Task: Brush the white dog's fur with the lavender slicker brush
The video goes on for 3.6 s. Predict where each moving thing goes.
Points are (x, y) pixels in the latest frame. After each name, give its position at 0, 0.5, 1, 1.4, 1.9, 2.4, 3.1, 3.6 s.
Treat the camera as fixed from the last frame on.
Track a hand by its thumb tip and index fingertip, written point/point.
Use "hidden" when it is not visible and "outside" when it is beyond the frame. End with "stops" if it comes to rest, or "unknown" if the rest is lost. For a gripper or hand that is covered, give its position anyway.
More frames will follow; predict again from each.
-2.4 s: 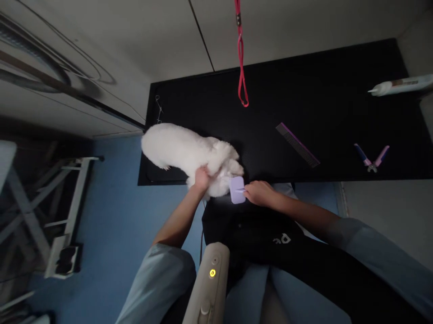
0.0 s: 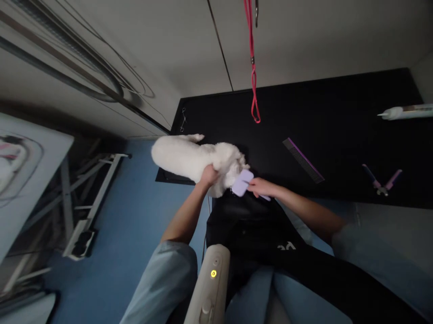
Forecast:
lavender slicker brush: (244, 184) (222, 175) (240, 167) (251, 155) (230, 177) (258, 153) (236, 157) (246, 159)
left hand: (218, 172)/(219, 170) (221, 180)/(223, 178) (222, 188)/(225, 182) (225, 188)/(226, 181) (223, 184)/(226, 179) (222, 188)/(226, 181) (220, 192)/(222, 188) (218, 196)/(221, 193)
right hand: (244, 187)/(248, 191) (238, 179)/(238, 184) (245, 164)/(245, 168) (252, 156)/(254, 160) (246, 162)/(245, 166) (254, 154)/(254, 159) (245, 153)/(245, 156) (247, 157)/(247, 161)

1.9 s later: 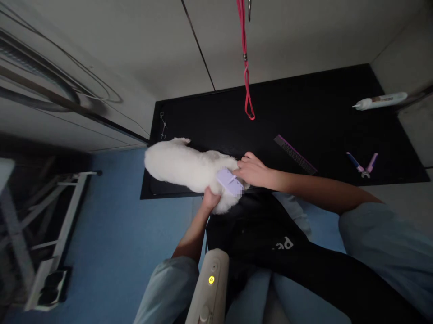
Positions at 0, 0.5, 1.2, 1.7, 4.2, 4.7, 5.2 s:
lavender slicker brush: (230, 182) (255, 153) (232, 160) (242, 161) (201, 186) (235, 201) (247, 202)
white fluffy dog: (191, 168) (196, 169) (194, 171) (197, 172) hidden (210, 137) (211, 129)
left hand: (222, 190)/(224, 184) (221, 193)/(223, 185) (220, 198)/(220, 194) (218, 202)/(220, 199) unknown
right hand: (244, 164)/(244, 168) (251, 155)/(251, 160) (241, 155)/(241, 157) (243, 158)/(244, 162) (197, 197)/(207, 202) (226, 204)/(232, 209) (246, 211)/(244, 209)

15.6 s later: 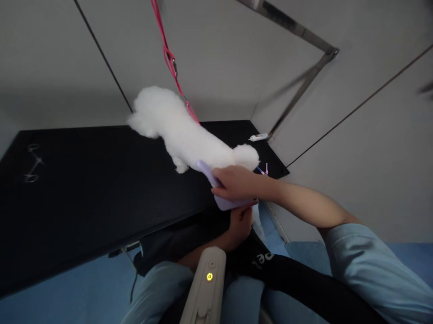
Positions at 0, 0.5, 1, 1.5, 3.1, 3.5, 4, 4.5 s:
lavender slicker brush: (218, 187) (216, 173) (234, 164) (227, 187) (234, 215) (242, 203) (229, 200) (217, 208)
white fluffy dog: (191, 141) (190, 140) (196, 144) (208, 148) (209, 151) (210, 154) (210, 151) (204, 152)
left hand: (254, 205)/(259, 204) (254, 210)/(259, 208) (233, 214)/(227, 204) (217, 217)/(209, 206) (228, 233)/(223, 234) (226, 235)/(224, 237) (198, 245)/(205, 256) (180, 249)/(184, 262)
right hand: (213, 172)/(217, 167) (217, 173)/(220, 167) (228, 166)/(232, 165) (231, 187)/(231, 184) (233, 214)/(234, 209) (237, 212)/(238, 208) (228, 208)/(229, 204) (218, 212)/(220, 207)

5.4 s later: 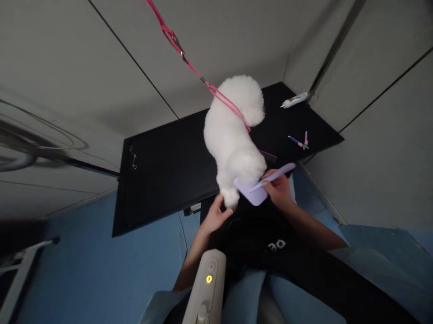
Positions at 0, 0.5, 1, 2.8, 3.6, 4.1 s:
lavender slicker brush: (256, 187) (257, 212) (256, 176) (256, 177) (262, 163) (259, 179)
white fluffy dog: (231, 137) (237, 130) (242, 124) (249, 129) (247, 122) hidden
right hand: (261, 185)/(265, 182) (262, 218)/(257, 217) (250, 180)/(245, 175) (251, 184)/(247, 176) (261, 181)/(261, 174) (259, 179)/(256, 181)

